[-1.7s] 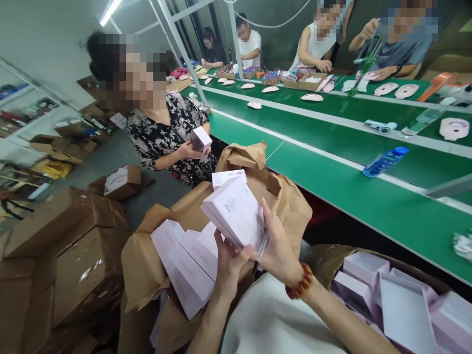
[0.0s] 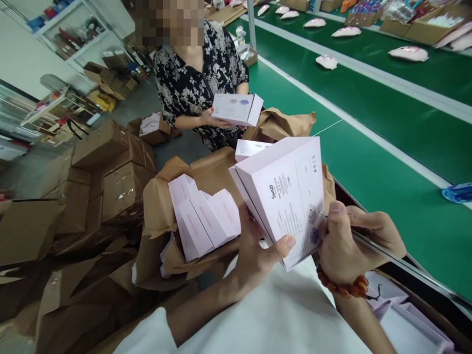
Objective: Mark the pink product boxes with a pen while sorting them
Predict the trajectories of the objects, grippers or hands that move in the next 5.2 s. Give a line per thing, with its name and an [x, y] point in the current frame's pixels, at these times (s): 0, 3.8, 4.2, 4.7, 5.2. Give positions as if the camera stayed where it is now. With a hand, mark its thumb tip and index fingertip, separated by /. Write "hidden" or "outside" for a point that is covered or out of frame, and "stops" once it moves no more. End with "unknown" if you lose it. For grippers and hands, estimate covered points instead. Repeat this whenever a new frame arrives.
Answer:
slim pen: [391, 258] [266, 180] [275, 328] [320, 350] [308, 332]
pink product box: [251, 149] [241, 175] [207, 196] [231, 212] [230, 211]
left hand: [292, 235]/[264, 204] [192, 223]/[181, 208] [209, 207]/[207, 188] [236, 236]/[228, 197] [236, 239]/[229, 196]
right hand: [332, 202]/[334, 231] [241, 188]/[258, 166] [269, 244]/[240, 220] [267, 229]/[279, 273] [265, 226]/[274, 271]

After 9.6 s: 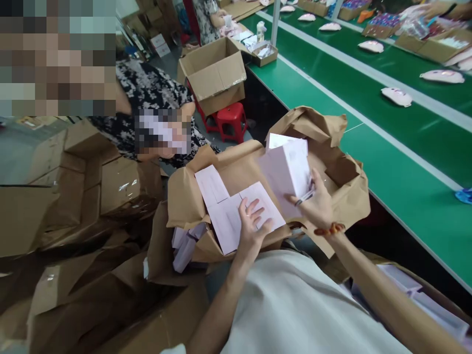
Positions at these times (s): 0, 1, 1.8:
slim pen: [305, 197] [462, 271] [459, 266]
pink product box: [288, 175] [298, 202] [299, 198]
left hand: [272, 217]/[248, 200] [316, 228]/[270, 188] [318, 224]/[278, 192]
right hand: [283, 189]/[301, 172] [361, 202]/[377, 242] [359, 196]/[375, 235]

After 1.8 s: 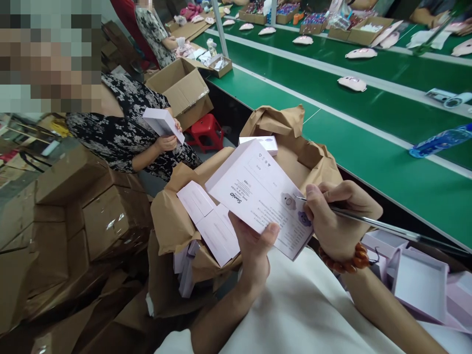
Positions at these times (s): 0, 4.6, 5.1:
slim pen: [383, 226] [290, 196] [342, 201]
pink product box: [261, 144] [256, 179] [248, 191]
left hand: [277, 219]/[246, 196] [256, 220]/[233, 215] [261, 211]/[238, 197]
right hand: [305, 184]/[327, 215] [270, 195]/[274, 180] [331, 180]/[293, 188]

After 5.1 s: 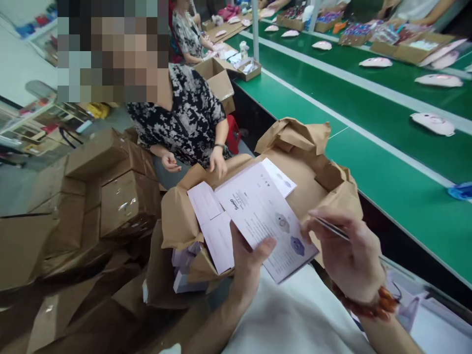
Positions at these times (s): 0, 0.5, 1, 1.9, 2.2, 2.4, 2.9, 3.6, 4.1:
slim pen: [369, 251] [395, 278] [405, 284] [439, 314] outside [378, 279] [320, 322] [259, 263] hidden
pink product box: [265, 220] [274, 217] [277, 218] [289, 226] [316, 282] [293, 281] [231, 288] [181, 294] [173, 291]
left hand: [272, 234]/[248, 211] [292, 243]/[256, 206] [297, 249]/[258, 206] [306, 261]/[269, 215] [312, 314]/[277, 238] [263, 253]/[287, 252] unknown
right hand: [359, 223]/[312, 220] [320, 217]/[337, 256] [328, 218]/[344, 258] [375, 238]/[363, 260] [398, 202]/[359, 204] [304, 230]/[304, 237] [299, 276]/[302, 310] [233, 239]/[232, 243] unknown

